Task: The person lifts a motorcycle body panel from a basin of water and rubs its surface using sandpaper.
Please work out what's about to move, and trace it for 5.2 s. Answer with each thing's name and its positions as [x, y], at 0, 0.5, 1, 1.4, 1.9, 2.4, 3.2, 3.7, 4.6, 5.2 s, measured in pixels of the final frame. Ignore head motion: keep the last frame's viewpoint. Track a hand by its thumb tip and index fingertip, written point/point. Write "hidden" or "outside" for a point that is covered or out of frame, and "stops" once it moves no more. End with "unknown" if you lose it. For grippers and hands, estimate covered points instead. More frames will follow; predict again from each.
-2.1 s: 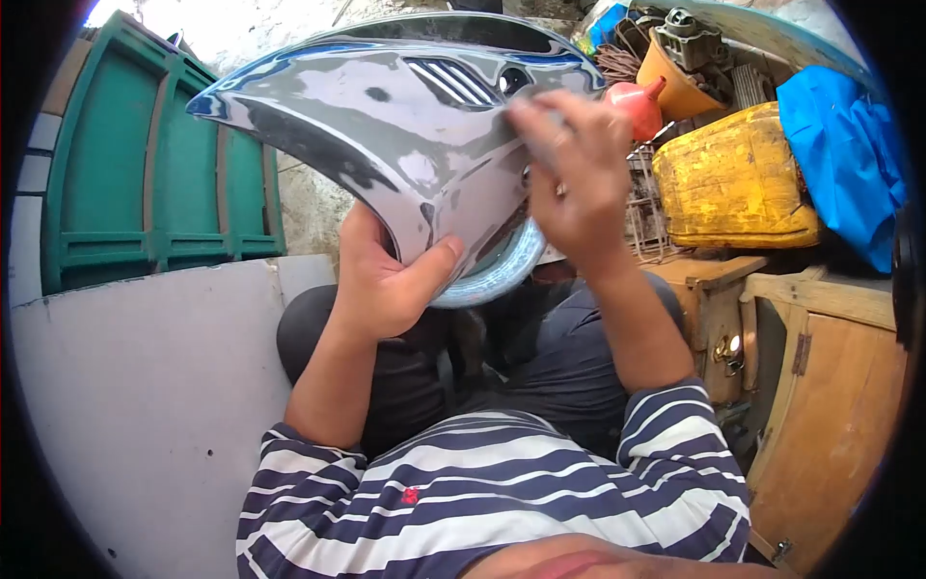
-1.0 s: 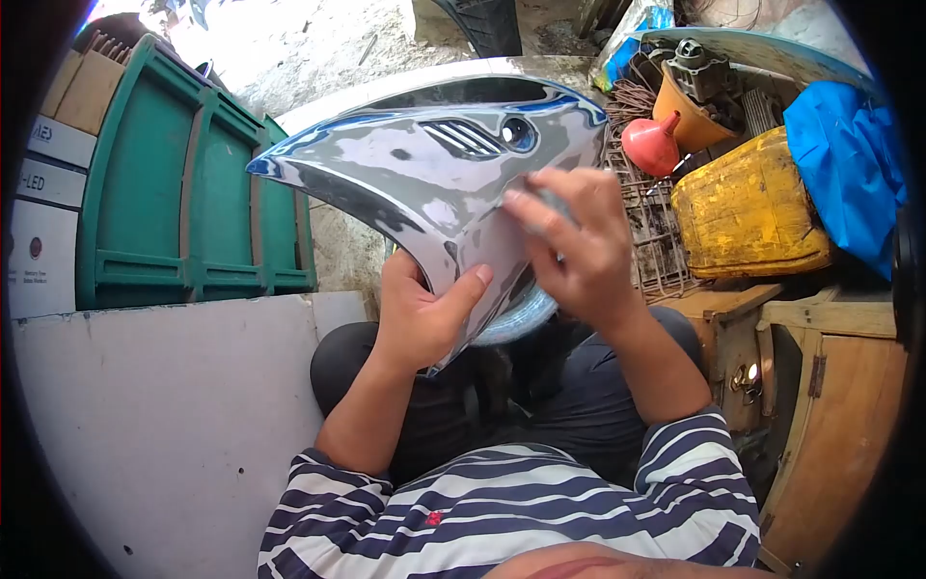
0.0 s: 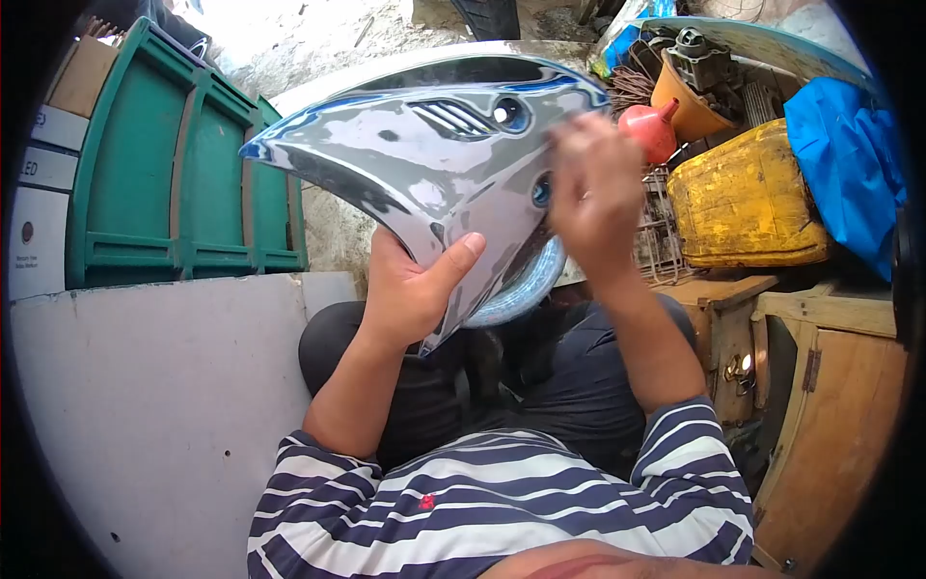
grey and blue motorcycle body panel: [438, 169] [424, 165] [436, 168] [411, 161] [431, 156] [434, 158] [440, 162] [442, 163] [440, 163] [447, 168]
small piece of sandpaper: [567, 156] [496, 197] [594, 150] [580, 158] [523, 173] [560, 166] [594, 148] [498, 209] [590, 142] [499, 204]
left hand: [476, 240]/[455, 184] [458, 227]/[447, 181] [466, 234]/[448, 182] [446, 217]/[427, 171] [462, 228]/[443, 178] [458, 228]/[436, 175] [464, 239]/[442, 181] [460, 232]/[442, 178] [464, 234]/[440, 178] [482, 248]/[466, 202]
right hand: [560, 152]/[554, 129] [496, 223]/[479, 200] [578, 143]/[573, 121] [570, 150]/[562, 127] [529, 193]/[510, 165] [556, 167]/[541, 137] [581, 156]/[564, 120] [528, 211]/[508, 179] [585, 154]/[572, 122] [528, 212]/[513, 181]

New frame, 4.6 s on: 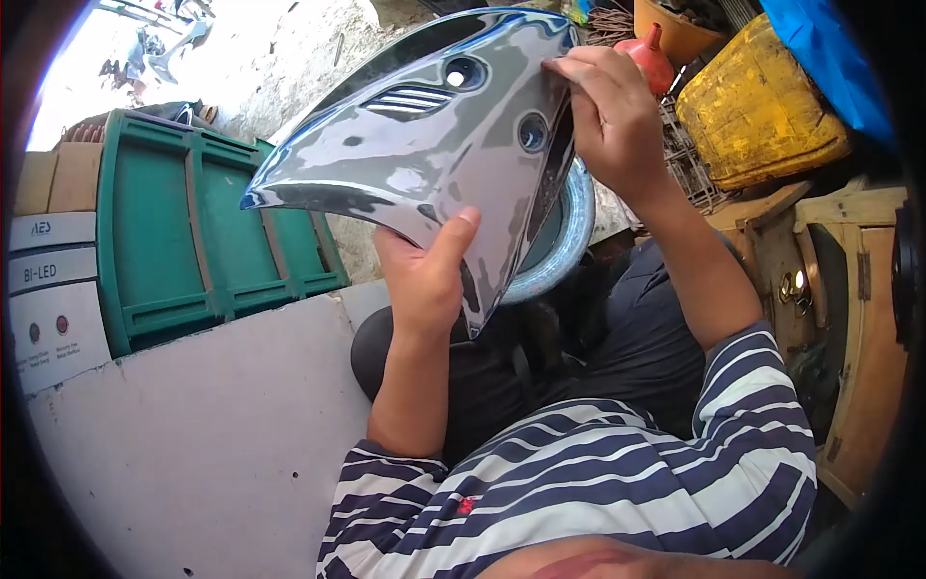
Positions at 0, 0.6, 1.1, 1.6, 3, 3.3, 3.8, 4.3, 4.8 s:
small piece of sandpaper: [570, 84] [495, 170] [571, 84] [514, 132] [563, 97] [525, 121] [542, 119] [506, 176] [580, 94]
left hand: [468, 210]/[432, 162] [490, 218]/[463, 178] [495, 227]/[472, 193] [493, 217]/[470, 177] [489, 226]/[467, 180] [485, 217]/[468, 181] [487, 218]/[474, 185] [492, 220]/[478, 185] [493, 222]/[482, 186]
right hand: [570, 98]/[544, 68] [528, 171]/[500, 143] [569, 90]/[548, 58] [535, 143]/[503, 115] [544, 124]/[524, 84] [535, 136]/[509, 103] [536, 123]/[518, 100] [511, 193]/[479, 181] [561, 92]/[546, 68]

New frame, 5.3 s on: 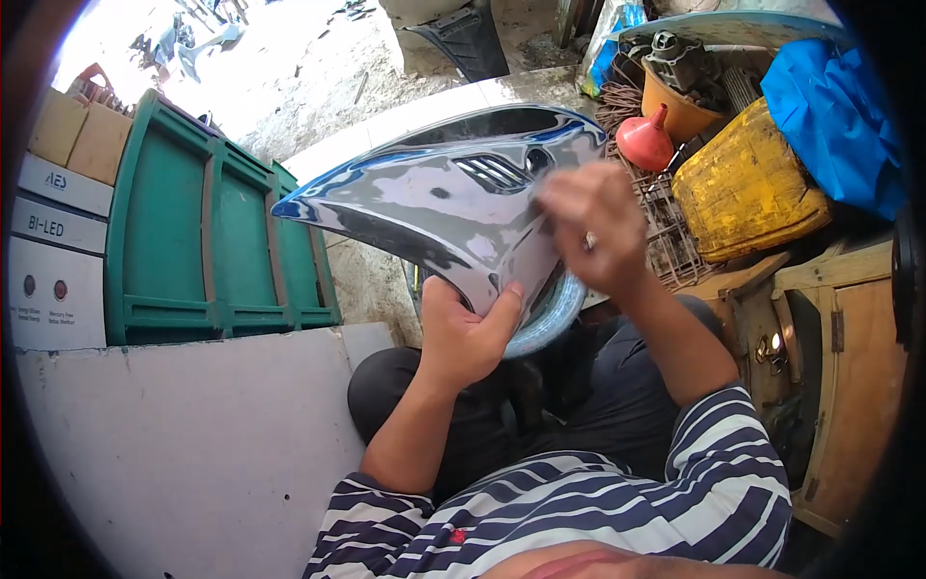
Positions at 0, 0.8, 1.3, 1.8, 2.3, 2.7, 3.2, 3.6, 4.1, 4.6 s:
small piece of sandpaper: [556, 210] [530, 232] [572, 191] [599, 172] [565, 197] [583, 193] [529, 226] [523, 223] [555, 179] [596, 169]
left hand: [517, 292]/[508, 252] [513, 279]/[507, 254] [508, 277]/[503, 250] [513, 289]/[507, 252] [518, 288]/[509, 253] [517, 288]/[510, 262] [506, 277]/[493, 245] stops
right hand: [561, 211]/[544, 193] [539, 239]/[522, 225] [566, 194]/[551, 171] [585, 167]/[578, 143] [564, 196]/[548, 176] [567, 184]/[560, 164] [535, 234]/[519, 219] [531, 241]/[509, 212] [558, 195]/[545, 169] [575, 172]/[565, 143]

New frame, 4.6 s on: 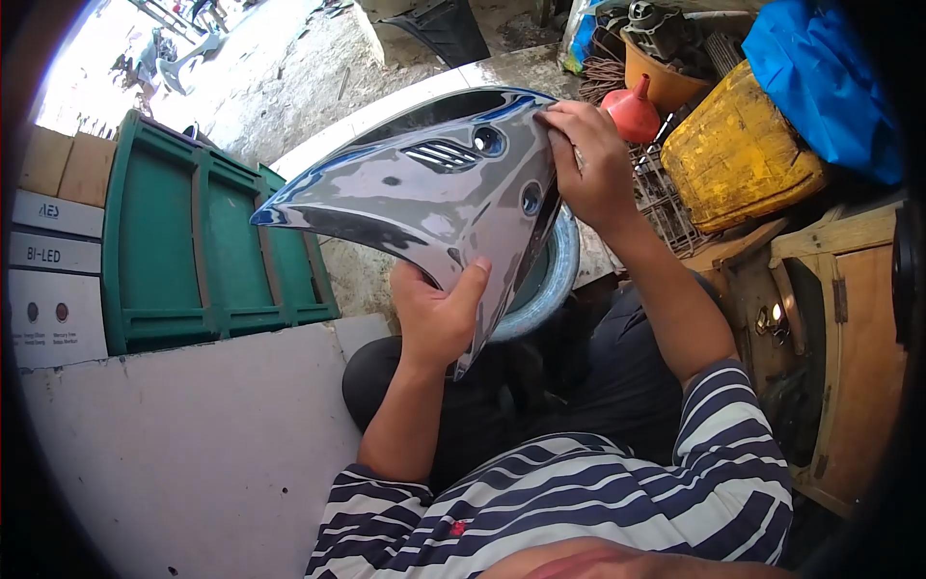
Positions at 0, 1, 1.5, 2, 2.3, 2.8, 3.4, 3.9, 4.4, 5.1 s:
grey and blue motorcycle body panel: [440, 203] [435, 201] [433, 202] [413, 201] [426, 204] [422, 205] [423, 206] [423, 204] [425, 204] [440, 205]
small piece of sandpaper: [567, 142] [499, 220] [529, 174] [553, 164] [555, 162] [550, 166] [524, 193] [572, 150] [548, 161] [575, 148]
left hand: [479, 259]/[464, 227] [478, 262]/[463, 226] [473, 260]/[460, 226] [457, 263]/[440, 224] [468, 264]/[454, 226] [468, 260]/[447, 216] [466, 259]/[450, 222] [464, 259]/[452, 225] [465, 257]/[453, 221] [479, 268]/[466, 226]
right hand: [546, 146]/[533, 118] [511, 230]/[487, 210] [527, 178]/[512, 159] [541, 164]/[528, 142] [547, 162]/[532, 144] [541, 175]/[526, 154] [526, 198]/[508, 180] [550, 154]/[539, 133] [544, 162]/[534, 144] [555, 146]/[543, 124]

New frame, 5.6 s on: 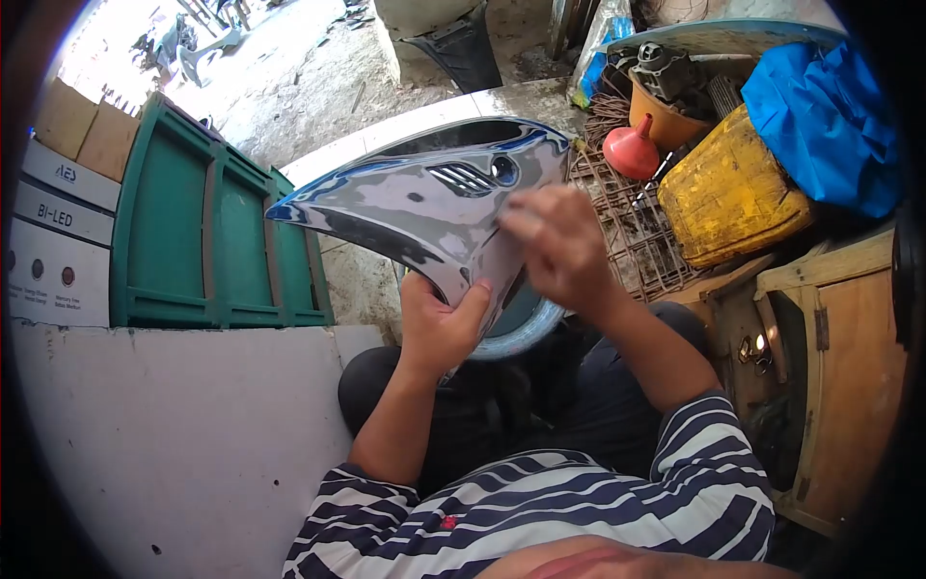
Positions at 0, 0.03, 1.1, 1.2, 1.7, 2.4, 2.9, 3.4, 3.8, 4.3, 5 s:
small piece of sandpaper: [518, 226] [515, 229] [566, 188] [520, 223] [540, 198] [511, 220] [528, 200] [563, 175] [567, 173] [558, 184] [574, 181]
right hand: [528, 233]/[508, 218] [529, 232]/[508, 219] [559, 187]/[549, 170] [521, 237]/[506, 220] [541, 199]/[530, 173] [514, 232]/[501, 202] [526, 212]/[512, 186] [549, 178]/[542, 148] [557, 173]/[547, 146] [552, 192]/[536, 168] [560, 180]/[547, 160]

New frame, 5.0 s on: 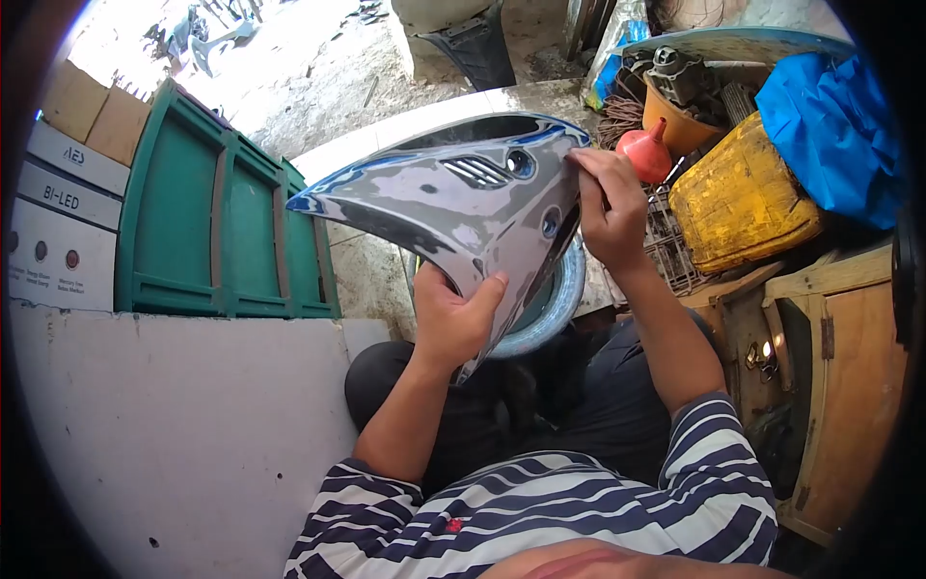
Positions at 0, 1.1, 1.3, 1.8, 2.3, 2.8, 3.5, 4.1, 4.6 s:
small piece of sandpaper: [593, 181] [596, 181] [540, 224] [566, 204] [587, 180] [551, 209] [586, 179] [549, 206] [569, 184]
right hand: [578, 179]/[567, 158] [587, 173]/[576, 156] [555, 215]/[537, 202] [567, 201]/[549, 183] [580, 180]/[570, 153] [549, 213]/[533, 192] [582, 181]/[569, 154] [554, 203]/[535, 182] [564, 187]/[549, 157]

